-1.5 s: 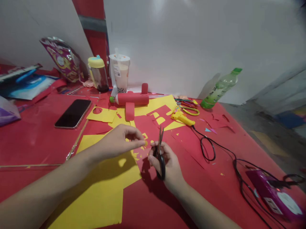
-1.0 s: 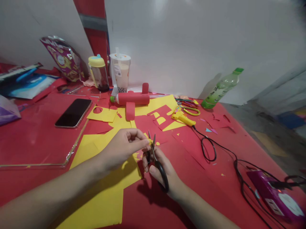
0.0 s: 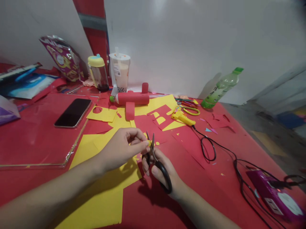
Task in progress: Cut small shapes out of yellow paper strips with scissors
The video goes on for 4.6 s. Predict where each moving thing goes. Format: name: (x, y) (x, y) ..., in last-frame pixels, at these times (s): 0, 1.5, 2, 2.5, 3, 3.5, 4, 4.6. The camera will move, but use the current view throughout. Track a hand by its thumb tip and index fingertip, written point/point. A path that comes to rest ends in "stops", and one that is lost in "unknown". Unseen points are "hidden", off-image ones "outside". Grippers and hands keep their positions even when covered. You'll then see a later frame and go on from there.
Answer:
black-handled scissors: (156, 160) (174, 141) (177, 135) (175, 136) (173, 136) (173, 136) (164, 135) (162, 135)
small round yellow paper cutout: (150, 144) (145, 139) (149, 141) (152, 135) stops
left hand: (149, 144)/(146, 148) (147, 140)/(142, 146) (148, 143)/(145, 152) (150, 139)/(144, 149) (151, 140)/(147, 143) (144, 135)/(140, 138) (129, 148)/(129, 144) (122, 136)/(124, 130)
right hand: (153, 169)/(145, 157) (170, 140)/(167, 138) (173, 132)/(171, 133) (170, 133)/(169, 135) (169, 134)/(168, 135) (167, 134)/(167, 134) (164, 139)/(164, 131) (166, 140)/(165, 131)

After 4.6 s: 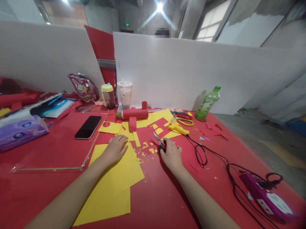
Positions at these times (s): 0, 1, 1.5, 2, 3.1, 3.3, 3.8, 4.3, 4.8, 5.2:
black-handled scissors: (160, 144) (159, 142) (159, 142) (161, 142) (160, 142) (162, 141) (162, 139) stops
rectangular yellow paper strip: (126, 135) (127, 135) (122, 138) (125, 141) (132, 144) (132, 144) (134, 143) (140, 139) (143, 138) (143, 139)
left hand: (127, 145)/(129, 140) (125, 142)/(126, 141) (115, 151)/(116, 141) (124, 143)/(124, 139) (131, 149)/(129, 141) (131, 149)/(130, 142) (131, 150)/(129, 140) (138, 148)/(143, 143) (140, 150)/(144, 144) (141, 151)/(142, 142)
right hand: (164, 148)/(163, 140) (163, 148)/(162, 140) (163, 147)/(162, 139) (165, 147)/(164, 139) (163, 146)/(164, 140) (165, 147)/(165, 141) (158, 150)/(156, 150) (157, 150)/(154, 151) (150, 154)/(150, 156) (150, 155)/(150, 156)

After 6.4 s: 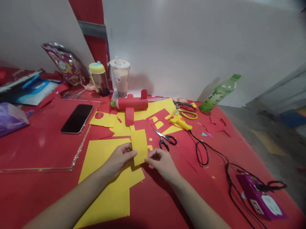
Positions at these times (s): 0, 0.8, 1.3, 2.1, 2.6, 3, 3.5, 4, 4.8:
rectangular yellow paper strip: (139, 147) (138, 152) (141, 148) (146, 149) (144, 149) (143, 147) (144, 146) (144, 145) (141, 152)
left hand: (140, 152)/(138, 152) (139, 155)/(139, 152) (139, 149)/(139, 150) (137, 150)/(137, 147) (136, 151)/(137, 145) (135, 146)/(136, 143) (134, 145)/(134, 142) (134, 144)/(134, 142) (140, 152)/(141, 151)
right hand: (145, 160)/(149, 161) (144, 164)/(148, 163) (154, 149)/(151, 148) (153, 150)/(152, 143) (153, 150)/(150, 148) (153, 149)/(150, 147) (154, 148)/(151, 145) (152, 149)/(151, 144) (153, 151)/(149, 152)

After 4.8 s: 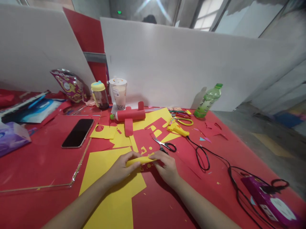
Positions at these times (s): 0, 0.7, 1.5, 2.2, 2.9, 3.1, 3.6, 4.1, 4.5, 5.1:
rectangular yellow paper strip: (142, 160) (144, 156) (146, 161) (143, 175) (142, 172) (142, 172) (143, 174) (143, 176) (143, 175) (142, 179)
left hand: (141, 161)/(142, 160) (138, 160)/(139, 162) (139, 164)/(141, 161) (146, 172)/(146, 182) (145, 167)/(147, 176) (146, 167)/(147, 175) (147, 169)/(149, 177) (147, 170)/(149, 177) (147, 172)/(148, 179) (147, 173)/(147, 185)
right hand: (154, 159)/(149, 160) (155, 154)/(153, 150) (154, 155)/(155, 157) (150, 159)/(152, 163) (145, 165)/(147, 161) (145, 164)/(147, 162) (145, 164)/(148, 164) (147, 161)/(148, 162) (149, 160)/(153, 161) (149, 160)/(153, 163)

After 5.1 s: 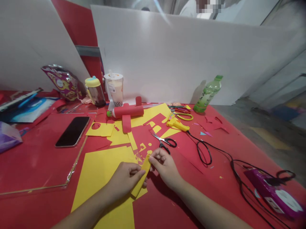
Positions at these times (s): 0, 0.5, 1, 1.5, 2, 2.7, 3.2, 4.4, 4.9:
rectangular yellow paper strip: (142, 176) (141, 178) (139, 178) (137, 169) (138, 169) (139, 172) (137, 170) (136, 161) (138, 164)
left hand: (146, 169)/(147, 182) (146, 172)/(145, 188) (145, 172)/(141, 186) (142, 162)/(143, 174) (142, 163)/(142, 172) (143, 163)/(144, 176) (142, 162)/(141, 174) (136, 155)/(131, 168) (139, 160)/(133, 172)
right hand: (148, 156)/(152, 159) (147, 159)/(154, 162) (148, 158)/(153, 160) (143, 160)/(147, 153) (143, 155)/(146, 158) (143, 155)/(148, 156) (152, 149)/(150, 146) (138, 166)/(141, 169) (138, 167)/(142, 170)

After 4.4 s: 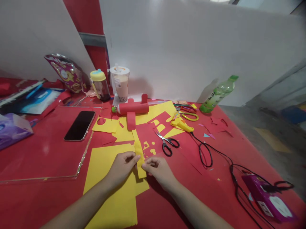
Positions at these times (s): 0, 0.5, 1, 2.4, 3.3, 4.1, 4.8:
rectangular yellow paper strip: (140, 160) (142, 163) (143, 166) (146, 171) (143, 173) (142, 176) (143, 180)
left hand: (141, 155)/(135, 166) (143, 160)/(138, 170) (144, 162)/(140, 175) (145, 167)/(138, 176) (143, 160)/(137, 171) (142, 161)/(138, 173) (143, 164)/(139, 176)
right hand: (142, 165)/(145, 168) (142, 166)/(146, 168) (144, 163)/(145, 160) (145, 162)/(148, 163) (144, 164)/(147, 163) (144, 163)/(146, 161) (146, 159)/(152, 168)

